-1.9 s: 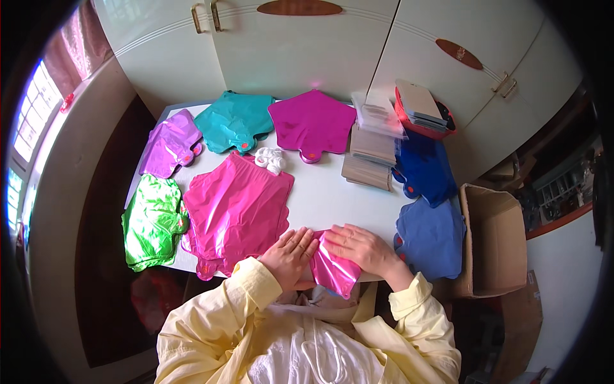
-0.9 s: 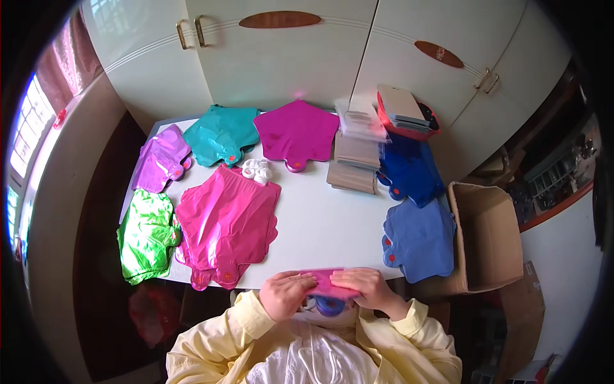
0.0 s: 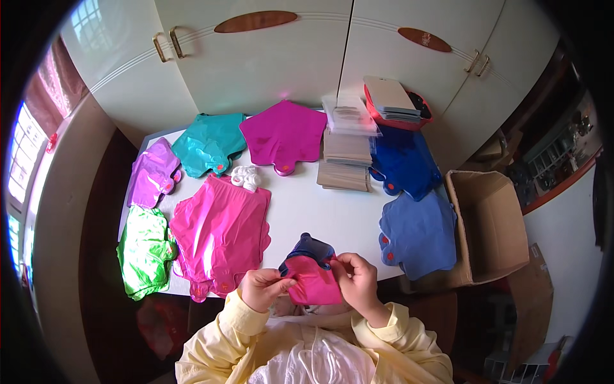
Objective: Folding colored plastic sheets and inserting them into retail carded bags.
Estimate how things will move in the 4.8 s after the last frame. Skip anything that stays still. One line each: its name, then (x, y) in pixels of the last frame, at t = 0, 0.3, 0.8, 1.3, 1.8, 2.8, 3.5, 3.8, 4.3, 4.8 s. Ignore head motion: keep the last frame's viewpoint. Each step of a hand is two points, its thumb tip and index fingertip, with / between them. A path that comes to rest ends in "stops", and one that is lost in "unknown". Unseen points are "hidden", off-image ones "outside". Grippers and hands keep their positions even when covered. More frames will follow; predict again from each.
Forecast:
folded pink and blue foil balloon bundle: (311, 275) (309, 274) (305, 271) (307, 271) (311, 269) (322, 252) (325, 255) (322, 256) (322, 253) (319, 257)
left hand: (292, 282)/(289, 284) (291, 279)/(285, 285) (287, 275)/(281, 279) (288, 278)/(283, 279) (292, 274)/(292, 273) (302, 241)/(301, 244) (304, 247)/(300, 242) (303, 247)/(300, 242) (301, 245)/(297, 239) (300, 243)/(300, 241)
right hand: (334, 261)/(335, 262) (327, 275)/(328, 278) (323, 285)/(322, 288) (325, 279)/(327, 280) (325, 271)/(335, 264) (334, 234)/(335, 231) (330, 234)/(331, 227) (334, 231)/(331, 233) (335, 227)/(331, 227) (343, 237)/(331, 231)

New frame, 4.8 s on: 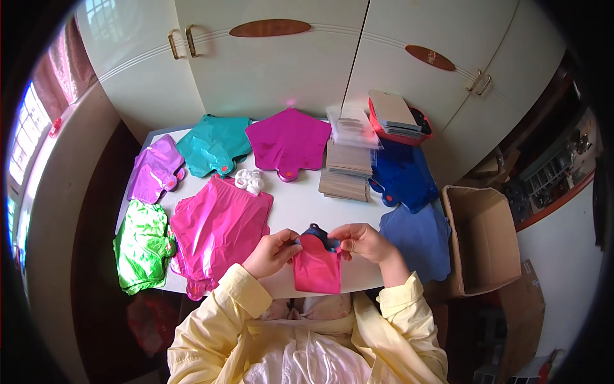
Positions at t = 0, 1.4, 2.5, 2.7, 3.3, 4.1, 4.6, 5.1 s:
folded pink and blue foil balloon bundle: (317, 262) (314, 253) (314, 255) (314, 255) (317, 264) (313, 264) (314, 263) (307, 272)
left hand: (299, 247)/(299, 245) (297, 241)/(296, 236) (296, 244)/(296, 238) (296, 243)/(297, 240) (292, 261)/(291, 259) (290, 266)/(289, 263) (316, 284)/(307, 246) (318, 295)/(309, 248)
right hand: (341, 243)/(330, 237) (327, 238)/(327, 230) (325, 241)/(330, 239) (328, 239)/(329, 233) (330, 244)/(329, 243) (323, 257)/(323, 248) (324, 257)/(323, 248) (308, 270)/(310, 240)

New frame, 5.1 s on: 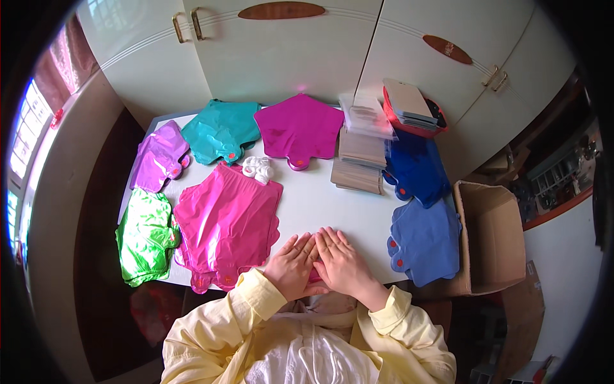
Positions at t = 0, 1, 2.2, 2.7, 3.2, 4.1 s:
folded pink and blue foil balloon bundle: (316, 265) (315, 261) (318, 276) stops
cardboard backing card with blue strip: hidden hidden hidden hidden (360, 175) (362, 205)
left hand: (327, 289)/(319, 240) (308, 321)/(312, 278) (347, 181)/(348, 177) (350, 184)/(349, 178) (347, 174)/(345, 174) (339, 221)/(341, 216)
right hand: (316, 262)/(320, 232) (317, 294)/(320, 239) (321, 294)/(324, 259) (322, 297)/(324, 260) (321, 297)/(324, 260) (330, 290)/(328, 270)

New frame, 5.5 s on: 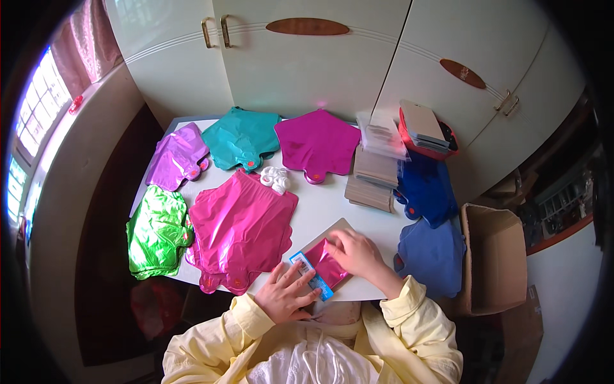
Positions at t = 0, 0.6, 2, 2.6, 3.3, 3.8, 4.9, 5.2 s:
small white ribbon coil: hidden hidden (294, 187) (333, 231) hidden hidden hidden hidden
left hand: (308, 316)/(319, 291) (309, 322)/(327, 295) (321, 292)/(325, 280) (320, 293)/(325, 280) (318, 294)/(324, 279) (318, 294)/(324, 279) (319, 292)/(324, 283) (325, 287)/(328, 280)
right hand: (327, 247)/(329, 236) (328, 262)/(317, 237) (299, 187)/(304, 187) (342, 238)/(347, 232) (330, 262)/(323, 252) (327, 259)/(325, 255) (324, 255)/(324, 246) (309, 240)/(311, 216)

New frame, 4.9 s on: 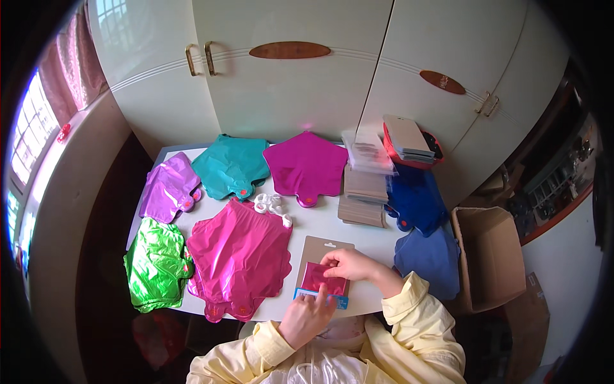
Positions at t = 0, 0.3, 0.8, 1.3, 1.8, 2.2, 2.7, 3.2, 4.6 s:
folded pink and blue foil balloon bundle: (324, 279) (324, 280) (326, 277) (324, 274) (320, 268) (328, 280) (334, 291) (333, 289) (334, 272)
cardboard backing card with blue strip: (324, 269) (322, 270) (328, 265) (326, 261) (322, 256) (332, 268) (336, 281) (335, 278) (336, 262)
clear plastic bag with printed text: hidden hidden (367, 153) (371, 249) (381, 247) (372, 243) (355, 242) (350, 241) (343, 247)
left hand: (323, 310)/(326, 301) (328, 305)/(330, 298) (329, 298)/(330, 291) (326, 290)/(327, 285) (314, 285)/(315, 279) (323, 297)/(326, 291) (329, 309)/(334, 305) (333, 306)/(335, 301) (337, 288)/(340, 284)
right hand: (323, 275)/(322, 266) (307, 261)/(307, 239) (376, 169)/(373, 164) (367, 267)/(368, 256) (372, 260)/(372, 255) (370, 257)/(371, 257) (348, 259)/(350, 259) (352, 264)/(353, 265) (353, 265)/(354, 265)

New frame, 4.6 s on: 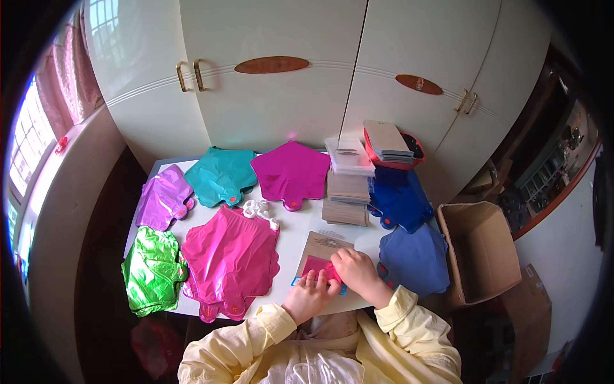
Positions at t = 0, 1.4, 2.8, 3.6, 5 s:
folded pink and blue foil balloon bundle: (321, 271) (319, 251) (307, 258) stops
cardboard backing card with blue strip: (322, 261) (317, 243) (307, 243) (302, 243) (299, 246)
clear plastic bag with printed text: (329, 247) (317, 233) (306, 230) (300, 232) (297, 236)
left hand: (325, 286)/(328, 282) (315, 277)/(318, 262) (281, 274)/(283, 275) (281, 273)/(286, 275) (296, 282)/(295, 276)
right hand: (340, 264)/(341, 263) (345, 259)/(337, 251) (326, 277)/(321, 271) (327, 285)/(325, 267) (332, 272)/(334, 274)

